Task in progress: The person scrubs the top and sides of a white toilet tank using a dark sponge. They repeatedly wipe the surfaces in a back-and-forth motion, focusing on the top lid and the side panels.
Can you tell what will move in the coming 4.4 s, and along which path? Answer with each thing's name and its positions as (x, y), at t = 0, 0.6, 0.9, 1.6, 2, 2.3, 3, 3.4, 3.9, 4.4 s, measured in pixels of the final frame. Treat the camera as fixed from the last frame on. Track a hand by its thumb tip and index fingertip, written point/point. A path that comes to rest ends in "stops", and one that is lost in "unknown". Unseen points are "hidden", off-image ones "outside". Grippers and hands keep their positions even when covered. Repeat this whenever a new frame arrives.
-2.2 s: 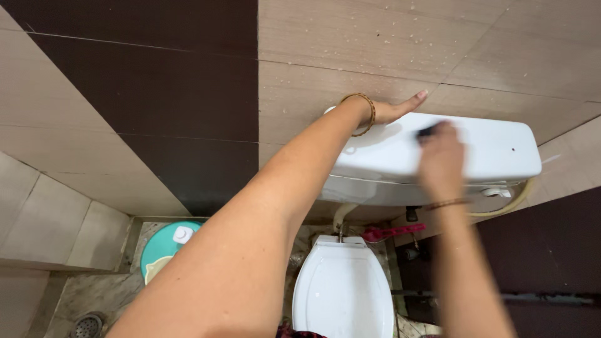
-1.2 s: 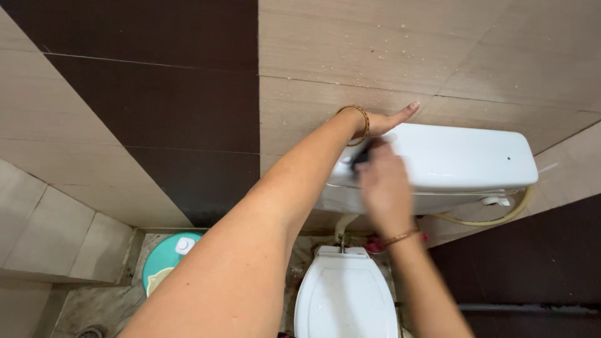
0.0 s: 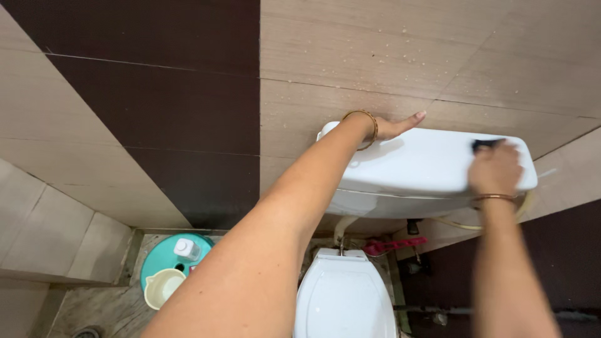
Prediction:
dark sponge: (487, 146) (481, 153) (405, 146) (421, 146) (449, 154) (451, 145) (491, 149) (401, 158) (420, 151) (509, 157)
right hand: (485, 147)/(498, 141) (487, 154)/(494, 146) (411, 152)/(421, 138) (429, 149)/(434, 140) (458, 164)/(460, 153) (456, 147)/(461, 138) (489, 147)/(503, 142) (411, 166)/(420, 147) (429, 158)/(435, 146) (507, 154)/(529, 144)

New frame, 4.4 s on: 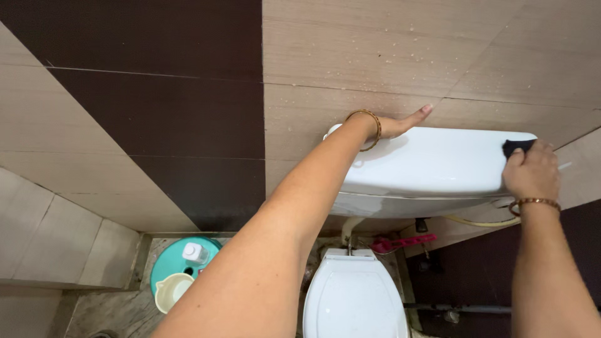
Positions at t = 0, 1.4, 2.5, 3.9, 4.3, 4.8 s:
dark sponge: (517, 148) (423, 148) (485, 141) (492, 152) (500, 157) (509, 163)
left hand: (430, 113)/(407, 123) (426, 109)/(400, 120) (421, 105)/(393, 115) (387, 117)/(379, 124) (451, 126)/(444, 121) (439, 171)/(454, 143)
right hand: (515, 146)/(538, 134) (433, 155)/(434, 144) (487, 144)/(504, 133) (494, 157)/(504, 146) (349, 166)/(359, 154) (513, 162)/(529, 166)

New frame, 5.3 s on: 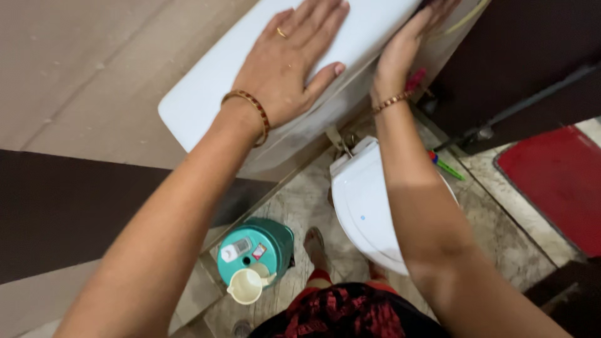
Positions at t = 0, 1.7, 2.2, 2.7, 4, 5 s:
dark sponge: (424, 5) hidden hidden (361, 102) (320, 139) (434, 61)
right hand: outside (321, 143)/(308, 135) (374, 94)/(371, 80) (349, 117)/(371, 97) (332, 133)/(349, 119) (451, 44)/(446, 35)

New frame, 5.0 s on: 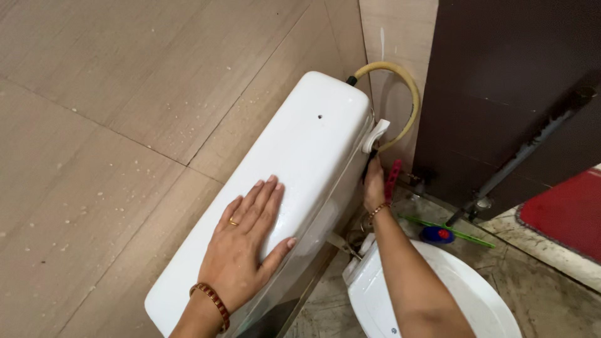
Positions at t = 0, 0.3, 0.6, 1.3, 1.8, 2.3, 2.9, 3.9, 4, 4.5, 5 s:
dark sponge: (369, 164) (368, 160) (369, 166) (365, 178) (363, 160) (348, 165) (345, 167) (277, 272) (316, 216) (279, 288) hidden
left hand: (294, 240)/(279, 184) (293, 242)/(278, 185) (293, 240)/(279, 186) (293, 240)/(278, 185) (294, 231)/(279, 178) (298, 230)/(283, 179) (297, 231)/(281, 178) (290, 232)/(277, 181) (290, 235)/(276, 183) (295, 229)/(280, 183) (308, 233)/(289, 218)
right hand: (374, 152)/(371, 143) (377, 145)/(380, 132) (381, 147)/(374, 140) (367, 157)/(364, 157) (365, 162)/(359, 155) (342, 180)/(360, 154) (337, 190)/(353, 163) (271, 290)/(297, 249) (311, 232)/(331, 198) (286, 282)/(303, 255) (322, 244)/(321, 227)

